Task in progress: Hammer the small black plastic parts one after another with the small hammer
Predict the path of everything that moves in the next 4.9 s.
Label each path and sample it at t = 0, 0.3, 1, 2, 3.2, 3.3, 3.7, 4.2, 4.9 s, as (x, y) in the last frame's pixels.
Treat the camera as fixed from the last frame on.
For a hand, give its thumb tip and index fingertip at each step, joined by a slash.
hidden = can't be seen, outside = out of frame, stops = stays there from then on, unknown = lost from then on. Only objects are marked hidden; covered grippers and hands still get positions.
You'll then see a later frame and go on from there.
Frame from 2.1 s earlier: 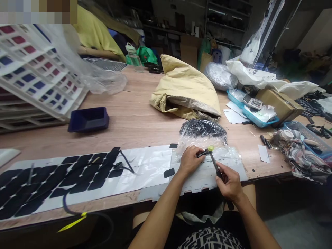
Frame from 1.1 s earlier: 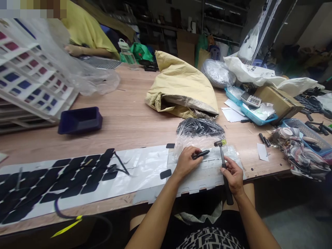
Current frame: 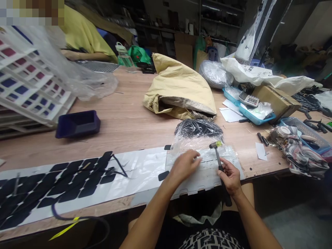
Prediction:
small black plastic part: hidden hidden hidden (199, 153) (200, 157) (202, 167) hidden hidden hidden
left hand: (199, 160)/(201, 160) (185, 134)/(187, 129) (185, 139)/(189, 136) (199, 156)/(200, 152) (200, 162)/(200, 158) (201, 171)/(201, 167) (199, 218)/(202, 210) (193, 147)/(194, 148) (184, 133)/(179, 135)
right hand: (219, 171)/(218, 158) (219, 172)/(218, 159) (218, 172)/(218, 159) (214, 175)/(212, 161) (221, 170)/(220, 158) (221, 170)/(221, 158) (220, 171)/(219, 159) (219, 172)/(219, 159) (218, 173)/(216, 160)

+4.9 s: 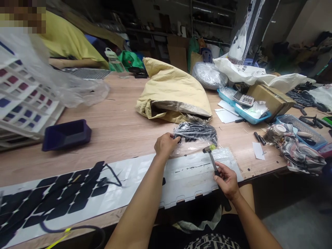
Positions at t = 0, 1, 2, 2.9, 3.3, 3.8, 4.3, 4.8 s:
small hammer with yellow tip: (217, 173) (213, 177) (219, 170) (220, 172) (219, 172) (219, 172) (219, 174) (210, 180)
small black plastic part: hidden hidden hidden hidden hidden (189, 148) (196, 163) (194, 162)
left hand: (179, 137)/(174, 139) (195, 165)/(195, 162) (196, 165)/(195, 163) (196, 171)/(198, 173) (182, 139)/(178, 142) (188, 151)/(186, 151) (197, 164)/(197, 162) (196, 164)/(197, 163)
right hand: (215, 176)/(213, 163) (213, 183)/(209, 168) (218, 174)/(216, 161) (218, 174)/(216, 161) (218, 175)/(215, 162) (218, 176)/(216, 162) (218, 178)/(214, 164) (213, 186)/(205, 172)

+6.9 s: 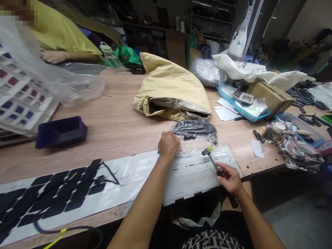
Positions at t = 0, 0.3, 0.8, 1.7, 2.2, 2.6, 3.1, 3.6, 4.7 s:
small hammer with yellow tip: (218, 172) (219, 173) (219, 173) (219, 173) (220, 173) (217, 179) (210, 180) (219, 172) (227, 168)
small black plastic part: hidden hidden (169, 138) (168, 142) (197, 161) (199, 162) (199, 162) (199, 161) (201, 209)
left hand: (175, 136)/(176, 135) (174, 135)/(169, 133) (173, 138)/(170, 139) (165, 142)/(163, 142) (193, 165)/(195, 162) (197, 164)/(198, 161) (196, 164)/(199, 161) (197, 163)/(199, 160) (202, 210)/(203, 213)
right hand: (219, 178)/(215, 164) (219, 178)/(214, 164) (219, 178)/(215, 164) (219, 178)/(214, 164) (220, 178)/(217, 164) (217, 184)/(214, 169) (214, 188)/(207, 174) (221, 178)/(218, 165) (226, 171)/(224, 158)

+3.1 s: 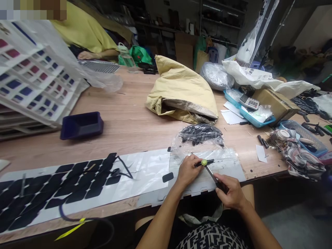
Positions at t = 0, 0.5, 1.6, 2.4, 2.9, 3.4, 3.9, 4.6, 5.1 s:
small hammer with yellow tip: (216, 181) (224, 174) (231, 170) (232, 169) (233, 170) (229, 180) (219, 184) (234, 170) (235, 171)
small black plastic part: (205, 163) (205, 162) (205, 207) hidden hidden hidden hidden hidden hidden
small black plastic part: hidden hidden hidden hidden (208, 162) (208, 163) (206, 164) (208, 164) (205, 207)
left hand: (202, 164)/(205, 162) (203, 164)/(204, 161) (206, 208)/(207, 211) (196, 142)/(194, 144) (203, 165)/(204, 163) (207, 167)/(207, 163) (206, 166)/(207, 164) (207, 166)/(207, 163) (204, 211)/(206, 207)
right hand: (220, 188)/(213, 174) (225, 180)/(223, 167) (230, 173)/(229, 161) (232, 172)/(230, 161) (232, 173)/(230, 161) (228, 184)/(226, 169) (221, 189)/(216, 175) (232, 173)/(232, 162) (233, 173)/(233, 162)

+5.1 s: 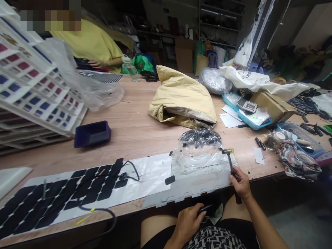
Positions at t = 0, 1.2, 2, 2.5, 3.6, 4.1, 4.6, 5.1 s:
small hammer with yellow tip: (232, 173) (233, 173) (220, 181) (216, 181) (229, 170) stops
small black plastic part: hidden (188, 150) (203, 164) (205, 163) (213, 201) hidden hidden hidden
left hand: (204, 212)/(206, 208) (188, 153)/(188, 151) (203, 166)/(204, 162) (203, 165)/(204, 162) (207, 204)/(210, 199) (201, 171)/(202, 170) (193, 142)/(190, 141) (203, 165)/(204, 162)
right hand: (231, 175)/(230, 165) (231, 176)/(230, 166) (220, 185)/(216, 173) (218, 185)/(213, 173) (227, 173)/(226, 162) stops

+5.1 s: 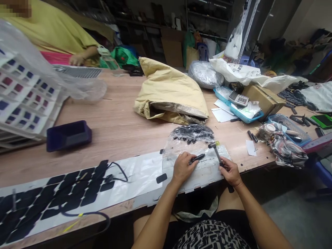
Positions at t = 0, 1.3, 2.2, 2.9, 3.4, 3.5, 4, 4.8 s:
small hammer with yellow tip: (222, 165) (215, 168) (220, 162) (220, 162) (220, 163) (219, 162) (212, 169) (211, 170)
small black plastic part: (198, 158) (198, 157) (200, 203) hidden hidden hidden hidden hidden
left hand: (196, 160)/(196, 157) (197, 159)/(197, 156) (199, 207)/(201, 202) (190, 132)/(187, 134) (194, 157)/(194, 155) (194, 160)/(195, 158) stops
right hand: (220, 167)/(218, 157) (217, 172)/(212, 162) (219, 165)/(218, 155) (219, 165)/(217, 156) (219, 166)/(217, 156) (219, 165)/(217, 156) (214, 175)/(209, 164) (214, 175)/(209, 164)

